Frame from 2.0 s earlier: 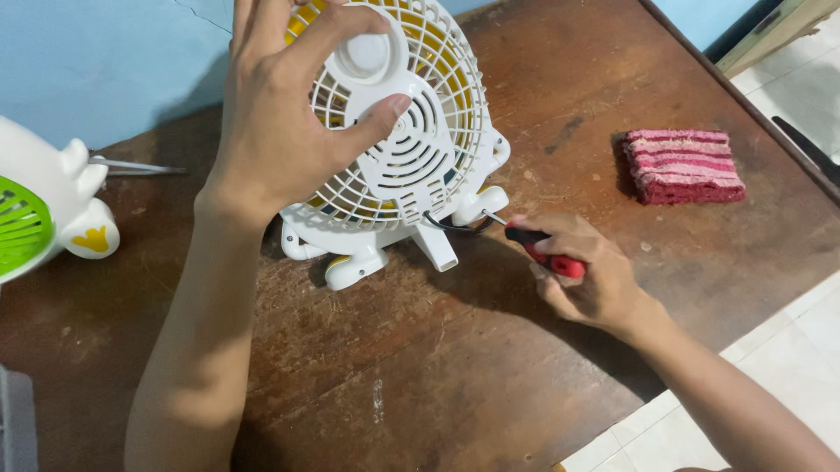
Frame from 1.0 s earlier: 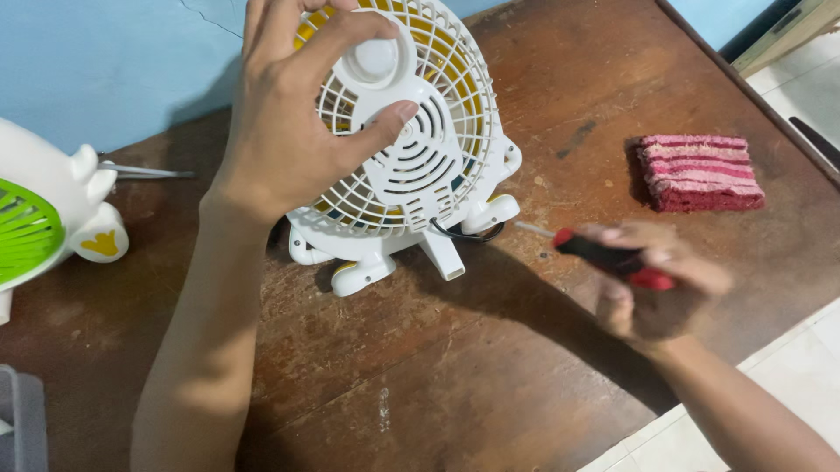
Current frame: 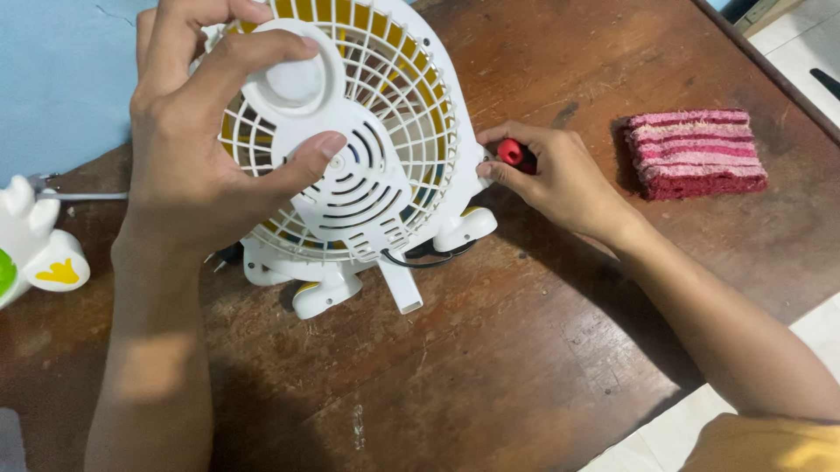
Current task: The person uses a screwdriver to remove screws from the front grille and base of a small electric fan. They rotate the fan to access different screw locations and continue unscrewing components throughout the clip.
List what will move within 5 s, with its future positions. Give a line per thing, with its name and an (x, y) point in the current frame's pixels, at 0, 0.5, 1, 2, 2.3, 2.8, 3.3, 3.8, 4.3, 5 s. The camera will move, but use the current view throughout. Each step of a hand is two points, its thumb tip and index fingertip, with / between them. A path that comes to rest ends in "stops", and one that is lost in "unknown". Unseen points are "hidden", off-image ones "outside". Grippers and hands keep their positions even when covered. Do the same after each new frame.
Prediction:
yellow and white electric fan: (348, 144) (342, 152) (342, 148) (327, 144) (326, 147) (329, 145) (361, 113) (362, 127) (339, 133) (339, 121)
red and black screwdriver: (513, 155) (510, 156) (511, 155) (492, 165) (498, 157) (511, 129) (531, 115) (549, 73) outside (510, 59)
left hand: (330, 144)/(300, 72) (334, 142)/(298, 80) (345, 174)/(308, 113) (349, 188)/(315, 122) (342, 187)/(312, 120) (369, 203)/(338, 142) (395, 227)/(391, 204) (394, 234)/(340, 129) (440, 260)/(373, 112) (435, 250)/(366, 136)
right hand: (484, 171)/(481, 144) (481, 172)/(478, 145) (482, 172)/(480, 136) (473, 174)/(477, 136) (477, 169)/(483, 132) (480, 126)/(474, 91) (523, 66)/(496, 52) (518, 28)/(495, 20) outside/(375, 22) outside

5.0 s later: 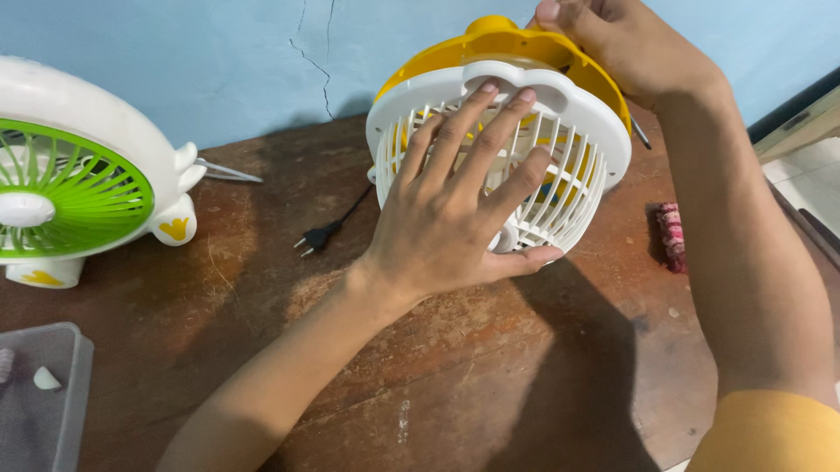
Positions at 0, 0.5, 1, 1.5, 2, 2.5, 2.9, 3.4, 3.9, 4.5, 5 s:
yellow and white electric fan: (501, 144) (514, 141) (531, 170) (483, 145) (467, 148) (431, 140) (432, 134) (432, 132) (449, 148) (463, 164) (461, 168)
red and black screwdriver: (639, 131) (648, 149) (661, 215) (588, 172) (593, 163) (548, 214) (538, 212) (611, 201) (680, 189) (632, 176) (654, 185)
left hand: (556, 259)/(549, 155) (566, 265)/(566, 153) (548, 274)/(547, 172) (479, 224)/(430, 78) (454, 206)/(391, 17) (417, 185)/(359, 55) (423, 177)/(354, 48) (392, 111)/(300, 20) (380, 126)/(307, 125) (461, 198)/(435, 88) (462, 167)/(440, 92)
right hand: (559, 8)/(544, 27) (576, 3)/(556, 29) (663, 164)/(602, 158) (550, 177)/(545, 157) (544, 153)/(543, 140) (500, 236)/(512, 156) (513, 207)/(526, 141) (547, 219)/(577, 156) (607, 189)/(643, 123) (568, 164)/(605, 101) (588, 159)/(631, 118)

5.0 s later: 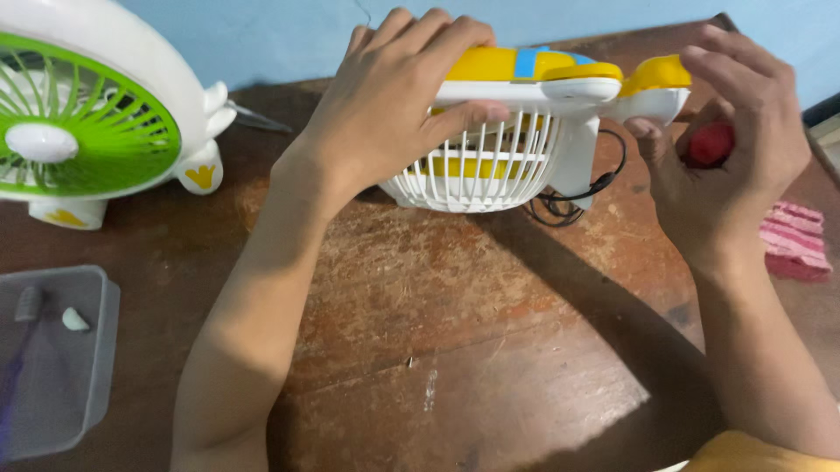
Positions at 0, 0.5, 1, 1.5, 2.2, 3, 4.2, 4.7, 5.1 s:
yellow and white electric fan: (499, 125) (482, 127) (483, 137) (459, 139) (453, 138) (454, 139) (464, 149) (469, 151) (479, 165)
red and black screwdriver: (709, 147) (612, 242) (816, 160) (723, 109) (658, 92) (644, 99) (638, 126) (693, 96) (643, 16)
left hand: (500, 123)/(482, 42) (493, 115)/(478, 31) (498, 84)/(469, 43) (445, 51)/outside (456, 51)/outside (456, 51)/outside (464, 69)/outside (470, 75)/outside (470, 126)/(501, 9)
right hand: (636, 119)/(691, 71) (556, 218)/(558, 207) (754, 170)/(811, 134) (705, 171)/(819, 113) (639, 137)/(750, 107) (615, 141)/(714, 127) (634, 131)/(689, 53) (705, 86)/(668, 107) (581, 31)/(599, 29)

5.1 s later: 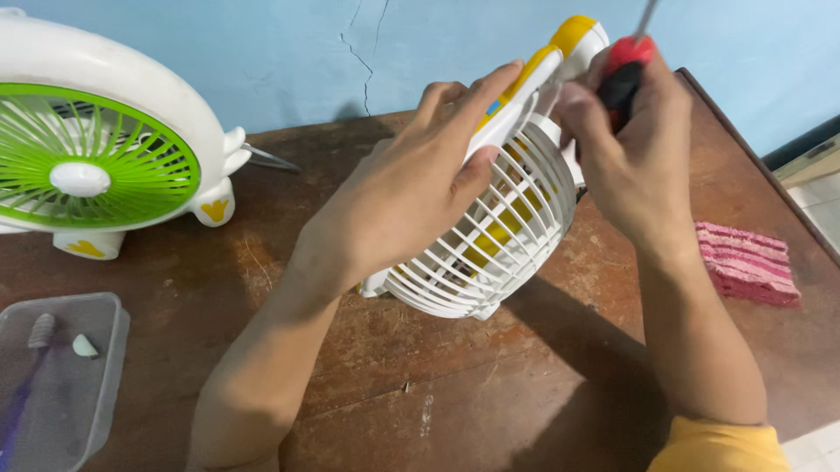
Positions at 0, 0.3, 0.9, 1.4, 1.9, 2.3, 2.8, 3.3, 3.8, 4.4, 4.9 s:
yellow and white electric fan: (486, 197) (488, 197) (496, 201) (496, 203) (498, 204) (499, 203) (498, 204) (494, 203) (497, 203) (497, 203) (498, 209)
red and black screwdriver: (622, 76) (643, 132) (684, 177) (685, 174) (687, 177) (690, 177) (691, 178) (686, 177) (675, 179) (670, 172) (724, 158)
left hand: (478, 163)/(503, 68) (495, 161)/(525, 64) (494, 152)/(524, 64) (495, 150)/(525, 62) (493, 151)/(526, 63) (496, 153)/(527, 63) (497, 156)/(529, 65) (498, 155)/(527, 65) (500, 153)/(530, 61) (498, 156)/(530, 65) (504, 168)/(534, 79)
right hand: (572, 86)/(587, 85) (633, 132)/(628, 111) (666, 174)/(673, 159) (666, 176)/(677, 161) (664, 181)/(672, 166) (669, 180)/(677, 165) (671, 173)/(676, 152) (668, 179)/(675, 155) (649, 178)/(688, 160) (666, 170)/(677, 148) (634, 157)/(678, 132)

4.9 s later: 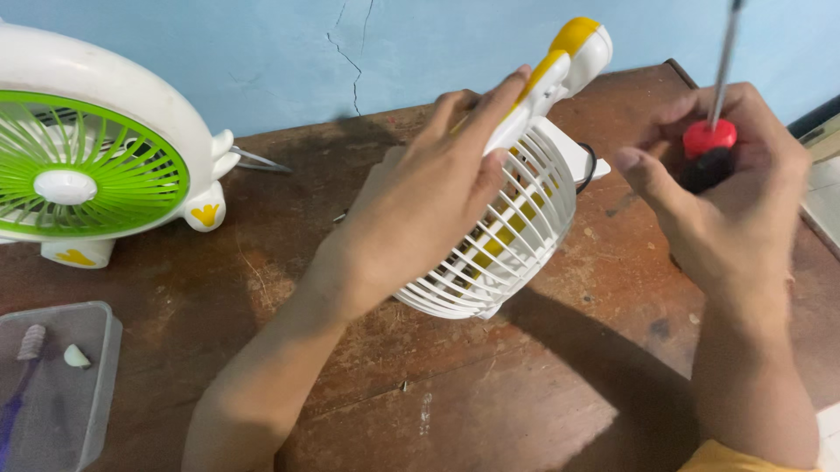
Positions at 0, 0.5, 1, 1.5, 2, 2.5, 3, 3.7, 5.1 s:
yellow and white electric fan: (490, 203) (496, 189) (497, 177) (482, 163) (512, 177) (487, 169) stops
red and black screwdriver: (709, 147) (631, 138) (585, 259) (461, 353) (402, 387) (443, 380) (366, 354) (48, 373) (588, 209)
left hand: (494, 162)/(521, 73) (519, 190)/(546, 108) (521, 153)/(551, 102) (514, 178)/(486, 114) (515, 252)/(471, 150) (484, 294)/(472, 210) (381, 337)/(355, 269) (308, 350)/(297, 329) (447, 287)/(473, 265)
right hand: (621, 148)/(663, 122) (573, 148)/(607, 131) (551, 278)/(544, 260) (460, 370)/(443, 345) (425, 393)/(417, 385) (449, 404)/(422, 393) (337, 389)/(338, 377) (41, 411)/(54, 388) (533, 214)/(545, 184)

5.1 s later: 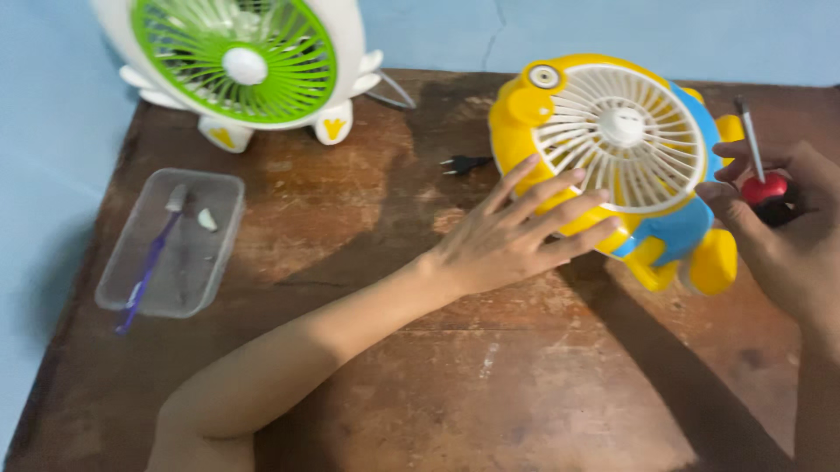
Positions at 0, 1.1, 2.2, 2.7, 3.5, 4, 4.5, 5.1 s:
yellow and white electric fan: (610, 157) (591, 166) (576, 182) (591, 159) (624, 193) (650, 204) (656, 207) (665, 207)
red and black screwdriver: (764, 190) outside (799, 119) (768, 164) (770, 223) (791, 268) (774, 271) (815, 243)
left hand: (567, 244)/(610, 224) (669, 73)/(662, 55) (591, 67)/(569, 94) (634, 50)/(606, 78) (665, 120)/(645, 106) (724, 114)/(700, 73) (747, 197)/(743, 116) (628, 264)/(699, 120)
right hand: (697, 186)/(718, 159) (792, 114)/outside (737, 113)/(761, 80) (691, 167)/(734, 100) (707, 230)/(753, 208) (725, 255)/(771, 225) (717, 255)/(756, 226) (778, 225)/(778, 213)

